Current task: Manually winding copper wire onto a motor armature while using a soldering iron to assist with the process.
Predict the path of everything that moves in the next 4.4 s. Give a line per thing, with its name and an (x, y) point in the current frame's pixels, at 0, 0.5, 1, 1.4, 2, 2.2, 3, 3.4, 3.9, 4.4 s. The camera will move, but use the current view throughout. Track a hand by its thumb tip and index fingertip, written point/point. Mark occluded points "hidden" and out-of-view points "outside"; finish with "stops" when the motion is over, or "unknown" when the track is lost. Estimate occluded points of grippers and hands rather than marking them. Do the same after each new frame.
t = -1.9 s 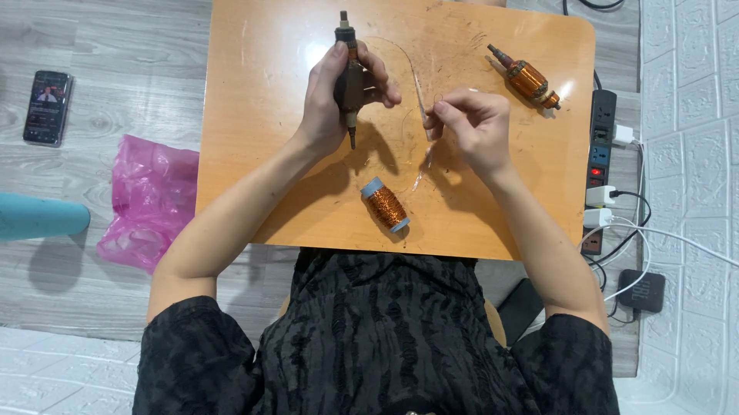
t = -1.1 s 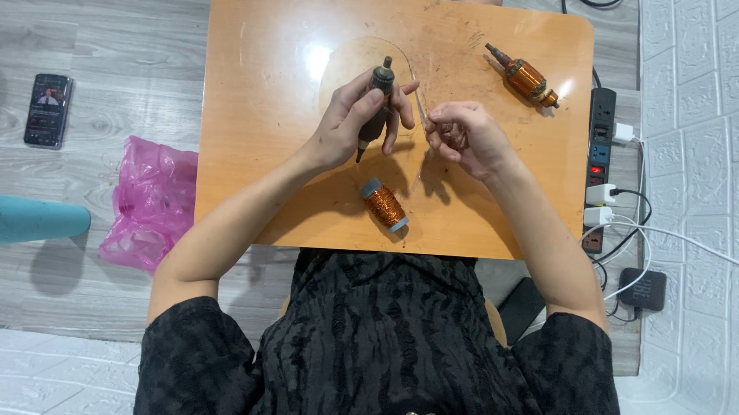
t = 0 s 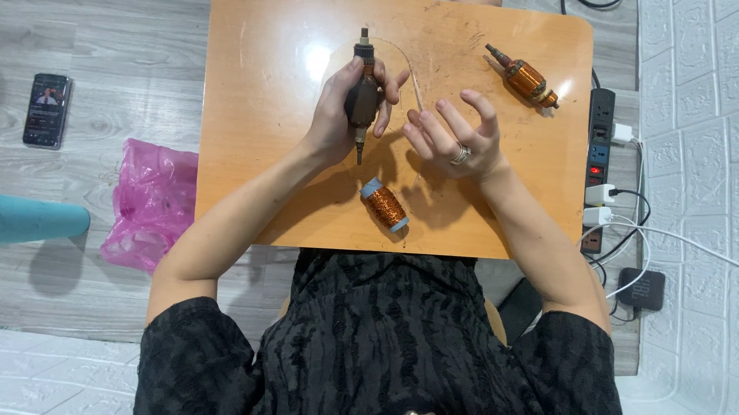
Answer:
dark brown motor armature: (363, 98) (360, 94) (360, 96) (369, 103) (366, 102) (359, 95) (264, 32) (301, 38) (299, 21) (161, 1)
thin copper wire strand: (419, 115) (415, 122) (418, 111) (403, 127) (427, 108) (463, 81) (509, 55) (465, 80) (484, 60) (467, 50)
left hand: (356, 63)/(378, 83) (354, 60)/(378, 79) (357, 65)/(378, 82) (368, 71)/(388, 89) (365, 70)/(386, 86) (352, 60)/(373, 79) outside (274, 6)/(305, 10) outside outside
right hand: (411, 107)/(406, 118) (415, 131)/(419, 123) (430, 112)/(429, 124) (405, 138)/(405, 132) (432, 113)/(431, 111) (469, 76)/(466, 86) (521, 58)/(513, 66) (467, 85)/(463, 87) (496, 62)/(489, 65) (526, 56)/(519, 66)

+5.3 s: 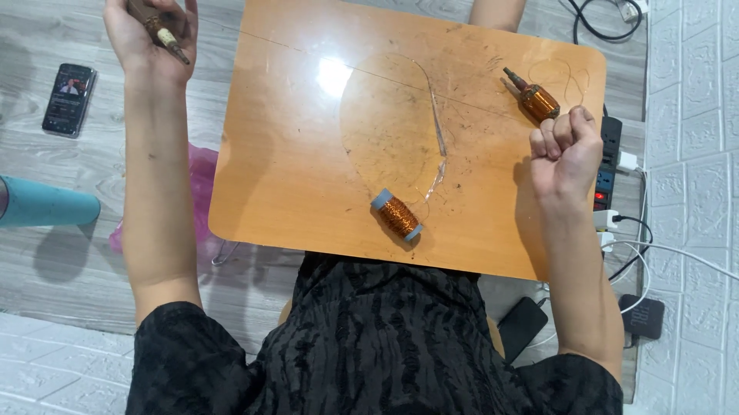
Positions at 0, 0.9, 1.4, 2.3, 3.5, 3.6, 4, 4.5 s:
dark brown motor armature: (147, 14) (350, 65) (393, 105) (397, 130) (394, 126) (394, 123) (400, 120) (401, 118)
thin copper wire strand: (427, 92) (476, 162) (441, 104) (435, 111) (426, 121) (426, 120) (424, 120) (430, 120)
left hand: outside (341, 17)/(364, 38) (402, 74)/(416, 92) (416, 156)/(413, 121) (418, 124)/(415, 126) (414, 120)/(416, 118) (415, 120)/(418, 107) (414, 126)/(409, 97)
right hand: (578, 108)/(578, 119) (493, 148)/(493, 148) (443, 106)/(440, 101) (434, 109)/(434, 110) (430, 119)/(431, 121) (430, 118)/(425, 118) (429, 121)/(429, 107) (442, 126)/(434, 114)

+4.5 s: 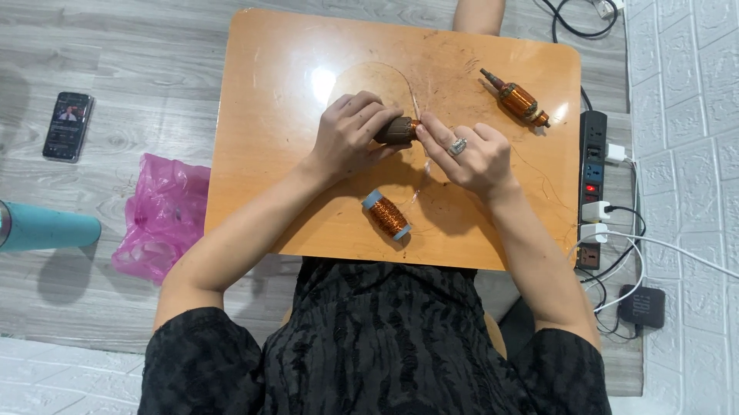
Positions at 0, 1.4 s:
dark brown motor armature: (393, 130) (406, 156)
left hand: (406, 138)/(400, 111) (411, 155)/(411, 142)
right hand: (431, 137)/(423, 125) (434, 121)/(433, 123)

